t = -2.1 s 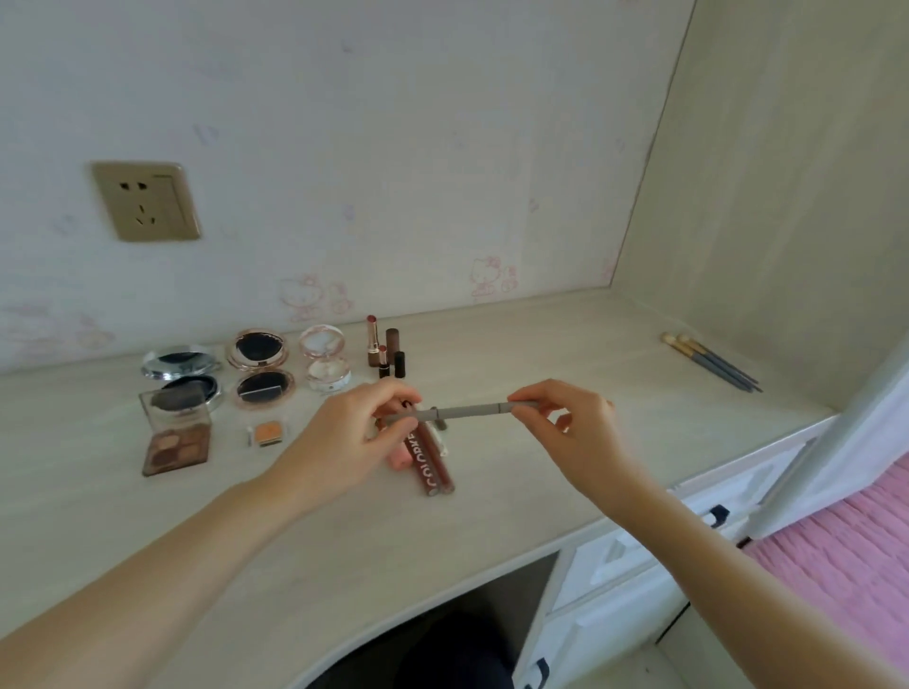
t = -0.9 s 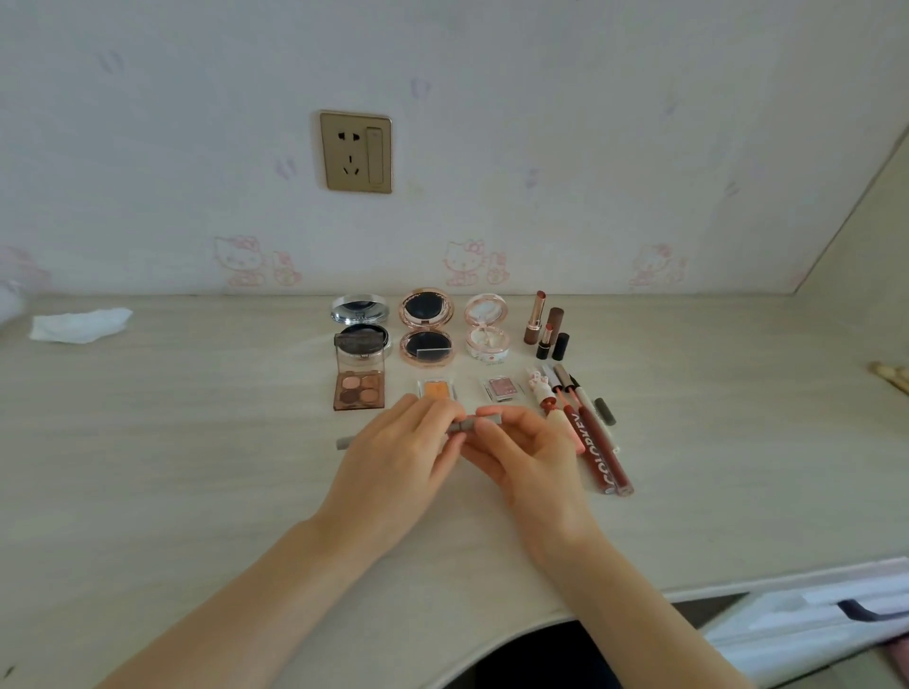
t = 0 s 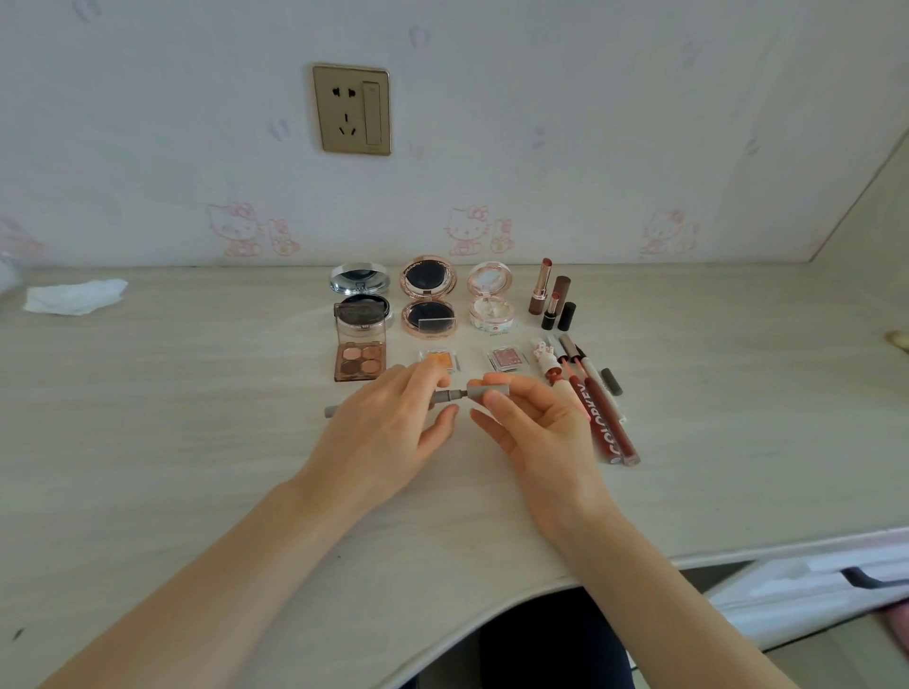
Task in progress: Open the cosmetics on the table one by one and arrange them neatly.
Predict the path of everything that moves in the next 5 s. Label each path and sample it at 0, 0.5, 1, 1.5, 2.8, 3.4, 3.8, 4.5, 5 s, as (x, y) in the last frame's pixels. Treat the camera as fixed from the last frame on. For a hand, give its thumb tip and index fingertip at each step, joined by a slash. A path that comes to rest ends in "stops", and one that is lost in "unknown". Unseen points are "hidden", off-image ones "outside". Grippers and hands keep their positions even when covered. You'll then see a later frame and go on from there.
gray eyebrow pencil: (401, 401) (436, 374) (517, 404) (647, 412) (639, 395) (620, 387) (621, 386) (623, 376) (623, 376)
small gray pencil cap: (489, 391) (539, 378) (620, 401) (701, 391) (660, 405) (633, 384) stops
left hand: (454, 403)/(443, 387) (436, 385)/(448, 356) (541, 403)/(547, 360) (693, 497)/(678, 372) (659, 453)/(644, 440) (652, 450)/(635, 426) (671, 418)/(648, 393) (807, 392)/(812, 376) outside
right hand: (489, 396)/(484, 381) (539, 383)/(537, 371) (632, 405)/(619, 384) (702, 390)/(698, 382) (679, 410)/(664, 412) (652, 393)/(637, 391) (660, 395)/(642, 384) (882, 416)/(861, 394) outside

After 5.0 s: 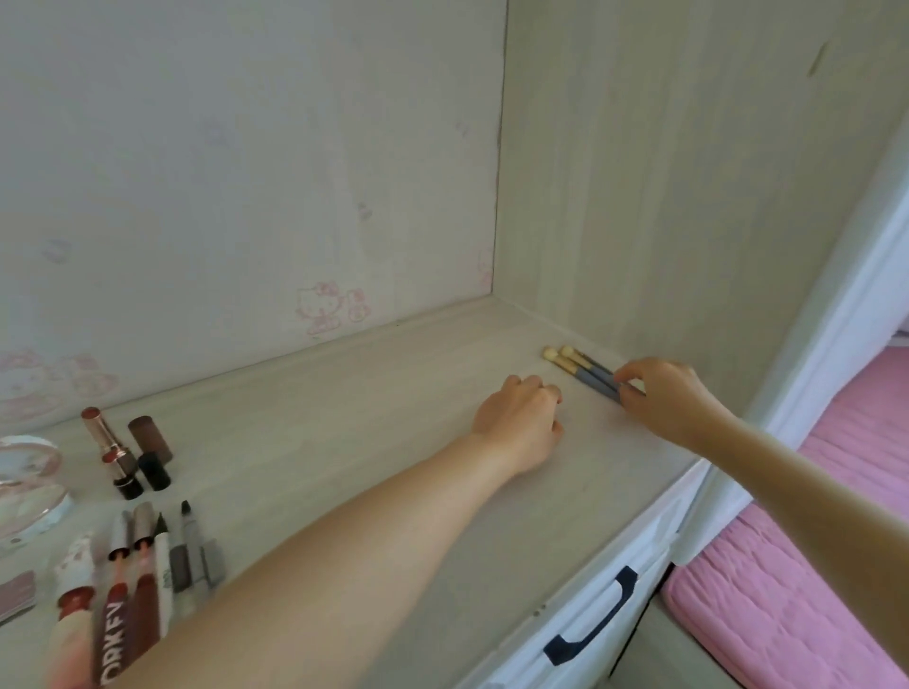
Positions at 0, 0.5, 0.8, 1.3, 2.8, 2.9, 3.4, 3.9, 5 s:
pair of fluffy gray-and-gold makeup brushes: (582, 375) (582, 375) (590, 375) (592, 375) (516, 388) (505, 383) (331, 426) outside outside
bunch of slim gray-and-gold makeup brushes: (601, 371) (610, 378) (614, 374) (623, 367) (611, 372) (611, 368) (492, 378) (57, 546) outside
left hand: (552, 411)/(555, 390) (594, 390)/(578, 364) (553, 373)/(547, 363) (562, 355)/(527, 343) (535, 345)/(535, 370) (517, 341)/(520, 361) (350, 386)/(357, 396) outside outside
right hand: (626, 386)/(615, 384) (616, 363)/(612, 353) (637, 372)/(624, 369) (613, 365)/(621, 375) (597, 362)/(613, 374) (600, 359)/(610, 371) (484, 365)/(465, 377) (29, 564)/outside outside

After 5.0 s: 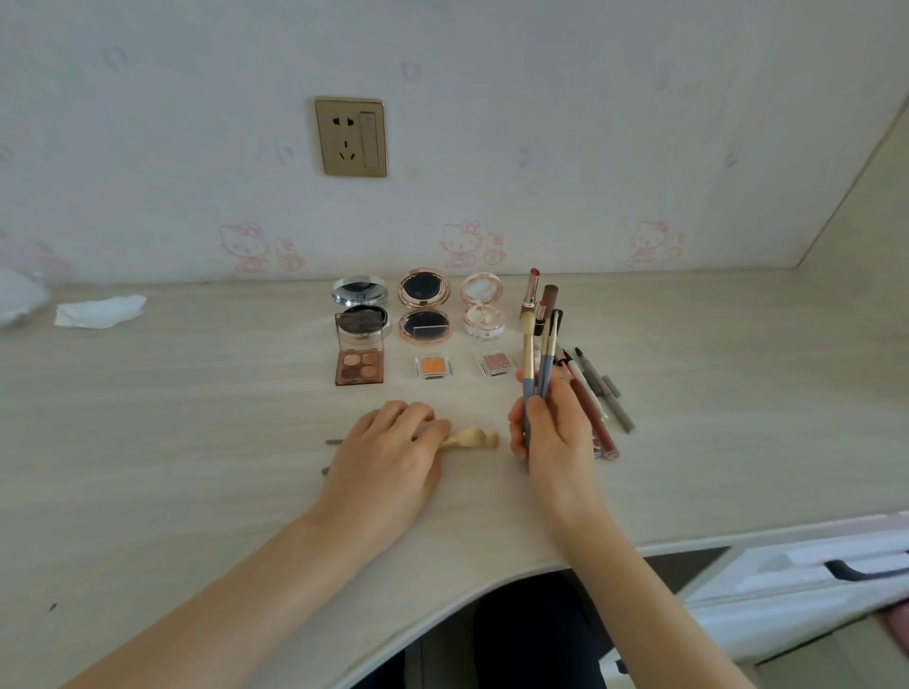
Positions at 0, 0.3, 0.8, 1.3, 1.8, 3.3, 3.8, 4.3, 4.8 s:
bunch of slim gray-and-gold makeup brushes: (537, 384) (535, 385) (521, 385) (495, 331) (474, 337) (431, 385) (418, 409) (420, 409) (427, 424)
left hand: (430, 453)/(440, 433) (443, 455)/(451, 421) (414, 460)/(428, 421) (475, 375)/(481, 379) (454, 380)/(468, 389) (401, 388)/(410, 398) (383, 414)/(396, 407) (377, 407)/(388, 394) (417, 455)/(423, 396)
right hand: (532, 394)/(516, 389) (533, 395)/(515, 388) (522, 392)/(501, 397) (489, 344)/(469, 325) (476, 344)/(457, 332) (466, 394)/(436, 364) (441, 410)/(425, 385) (449, 390)/(438, 382) (436, 448)/(434, 398)

